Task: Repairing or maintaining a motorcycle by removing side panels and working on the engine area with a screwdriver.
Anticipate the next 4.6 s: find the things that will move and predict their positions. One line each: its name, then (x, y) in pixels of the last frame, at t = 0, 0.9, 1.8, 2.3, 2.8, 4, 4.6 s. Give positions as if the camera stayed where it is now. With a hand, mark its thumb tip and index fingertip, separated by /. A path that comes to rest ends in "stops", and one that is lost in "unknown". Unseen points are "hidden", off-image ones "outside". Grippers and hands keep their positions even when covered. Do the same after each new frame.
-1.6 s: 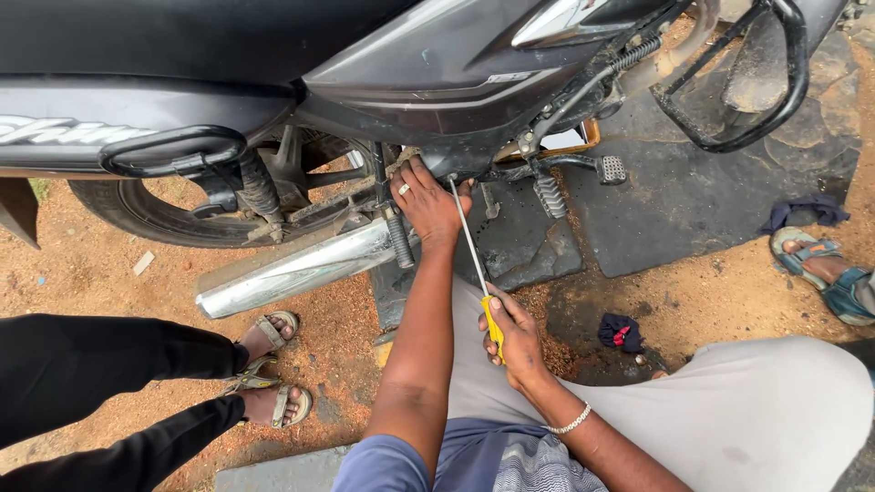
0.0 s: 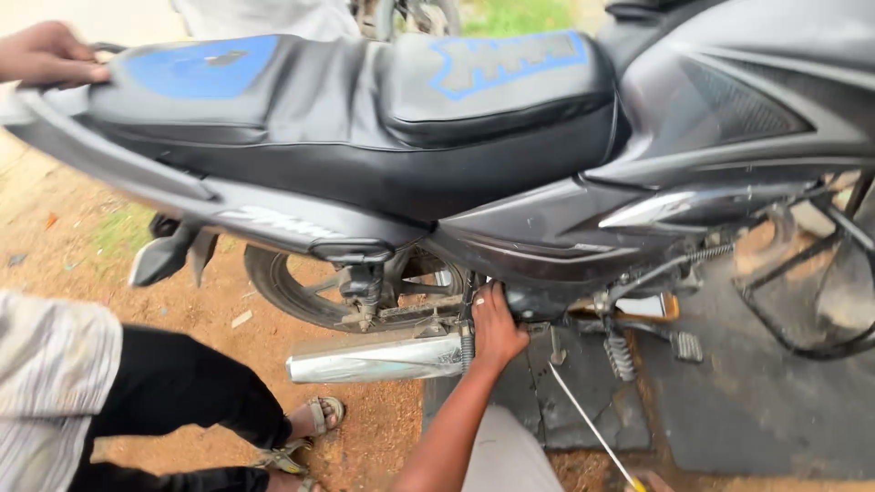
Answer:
green-handled screwdriver: hidden hidden (310, 95) (557, 439) outside (596, 450) (539, 451)
dark blue and red rag: outside outside outside outside (671, 466) (599, 413) (496, 340)
left hand: (522, 323)/(497, 282) (291, 13)/outside (309, 177)/(315, 153) (531, 351)/(543, 366) (649, 490)/(664, 479) (603, 408)/(608, 412) (476, 314)/(486, 327)

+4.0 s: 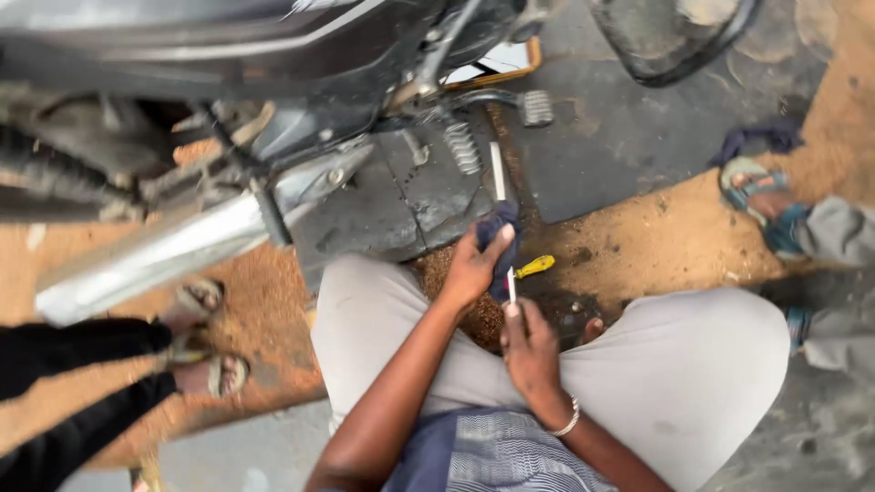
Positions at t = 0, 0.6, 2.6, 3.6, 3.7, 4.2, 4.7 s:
green-handled screwdriver: (510, 273) (449, 293) (441, 270) (430, 287) (431, 281) (434, 289) (451, 265)
dark blue and red rag: (500, 246) (363, 188) (371, 126) (387, 121) (388, 117) (392, 121) (378, 118)
left hand: (514, 229)/(520, 231) (352, 153)/(372, 166) (401, 166)/(364, 118) (416, 152)/(361, 108) (416, 152)/(364, 115) (409, 149)/(367, 127) (405, 138)/(364, 113)
right hand: (518, 303)/(509, 307) (473, 338)/(468, 339) (469, 309)/(460, 318) (453, 337)/(439, 379) (455, 335)/(441, 377) (456, 341)/(444, 386) (469, 314)/(458, 329)

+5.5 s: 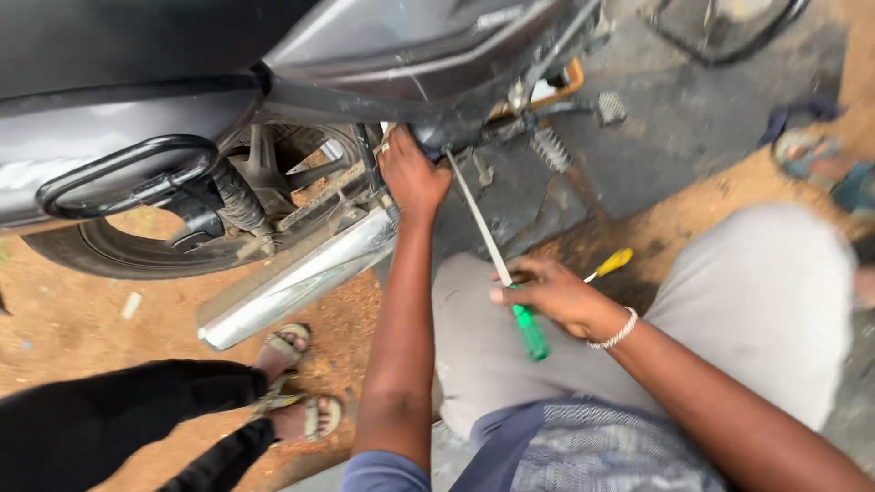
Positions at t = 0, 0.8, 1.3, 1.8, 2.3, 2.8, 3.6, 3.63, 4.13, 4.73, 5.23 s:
green-handled screwdriver: (498, 262) (508, 265) (524, 270) (528, 276) (529, 281) (583, 261) (580, 278) stops
dark blue and red rag: (429, 150) (420, 186) (460, 207) (463, 208) (465, 209) (447, 195) (480, 230) (479, 230) (405, 193) stops
grey motorcycle side panel: (437, 48) (437, 48) (437, 48) (437, 48) (437, 48) (437, 48) (437, 48) (437, 48) (437, 48) (475, 7) (482, 12)
left hand: (437, 159)/(403, 127) (419, 191)/(403, 154) (436, 168)/(449, 166) (438, 170)/(450, 166) (444, 170)/(459, 168) (417, 157)/(424, 164) (498, 218)/(482, 227) (485, 214)/(471, 220) (426, 172)/(400, 182) (418, 165)/(402, 183) (415, 165)/(399, 185)
right hand: (496, 296)/(501, 280) (499, 256)/(491, 259) (507, 260)/(494, 259) (518, 263)/(500, 261) (522, 268)/(498, 268) (497, 290)/(491, 288) (496, 194)/(493, 208) (498, 196)/(497, 211) outside outside outside

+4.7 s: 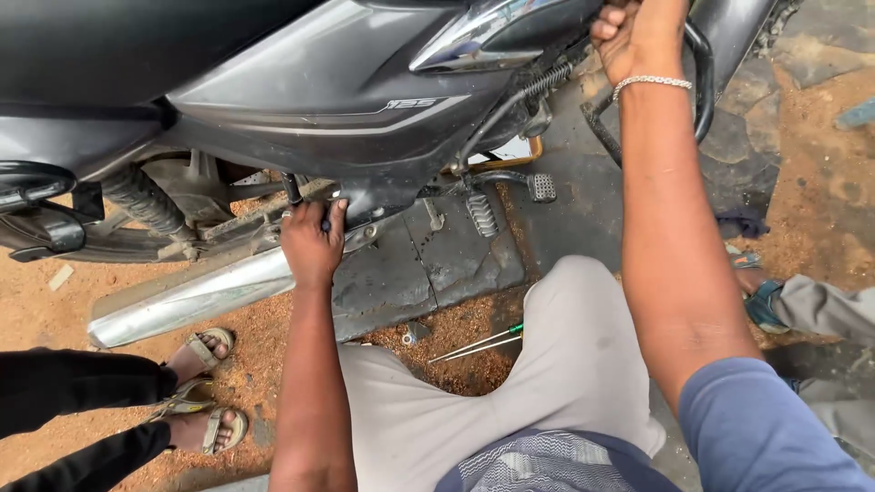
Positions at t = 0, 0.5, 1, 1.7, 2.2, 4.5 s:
dark blue and red rag: (325, 223) (325, 219) (295, 208) hidden hidden hidden
grey motorcycle side panel: (396, 85) (401, 94) (412, 89) (405, 81) (411, 96) (623, 241)
left hand: (340, 202)/(324, 213) (339, 201)/(322, 215) (308, 189)/(289, 180) (171, 127)/(166, 119) (174, 129)/(191, 106) (301, 231)/(282, 234)
right hand: outside outside outside outside outside/(609, 1) (803, 230)/(786, 229)

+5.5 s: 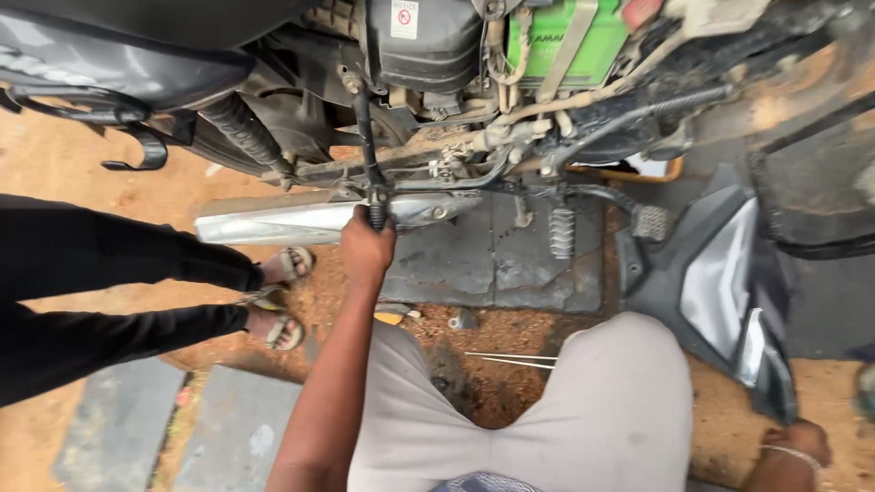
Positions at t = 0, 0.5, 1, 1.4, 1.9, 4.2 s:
grey motorcycle side panel: (718, 284) (750, 270) stops
left hand: (391, 219)/(373, 218) (412, 234)/(395, 230) (411, 264)/(392, 259) (405, 255)/(387, 261) (414, 217)/(400, 219) (372, 244)/(380, 248)
right hand: (820, 417)/(803, 402) (536, 310)/(549, 327) (523, 326)/(526, 339) (575, 379)/(582, 378) (585, 365)/(580, 344) unknown

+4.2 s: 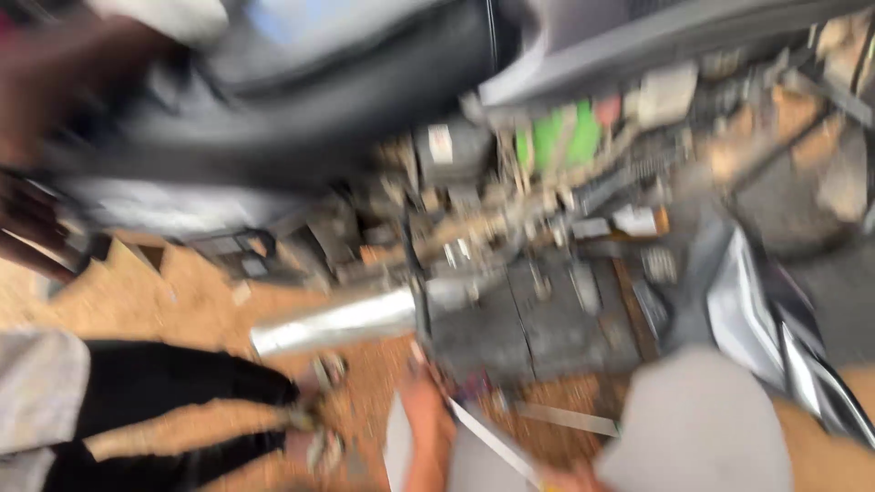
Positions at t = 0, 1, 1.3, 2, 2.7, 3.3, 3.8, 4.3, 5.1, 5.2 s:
yellow-handled screwdriver: hidden (535, 302) (548, 299) (551, 276) (615, 258) (536, 250) (545, 245) (544, 252) (553, 275) (552, 282)
dark blue and red rag: hidden (452, 240) (455, 251) (470, 245) (476, 242) (478, 231) hidden hidden (499, 236) (501, 225)
left hand: (423, 353)/(429, 356) (488, 249)/(498, 227) (490, 251)/(503, 229) (507, 244)/(510, 219) (506, 241)/(523, 222) (511, 244)/(529, 208) (519, 240)/(536, 200) (515, 242)/(530, 204) (516, 234)/(497, 205) (517, 225)/(492, 196)

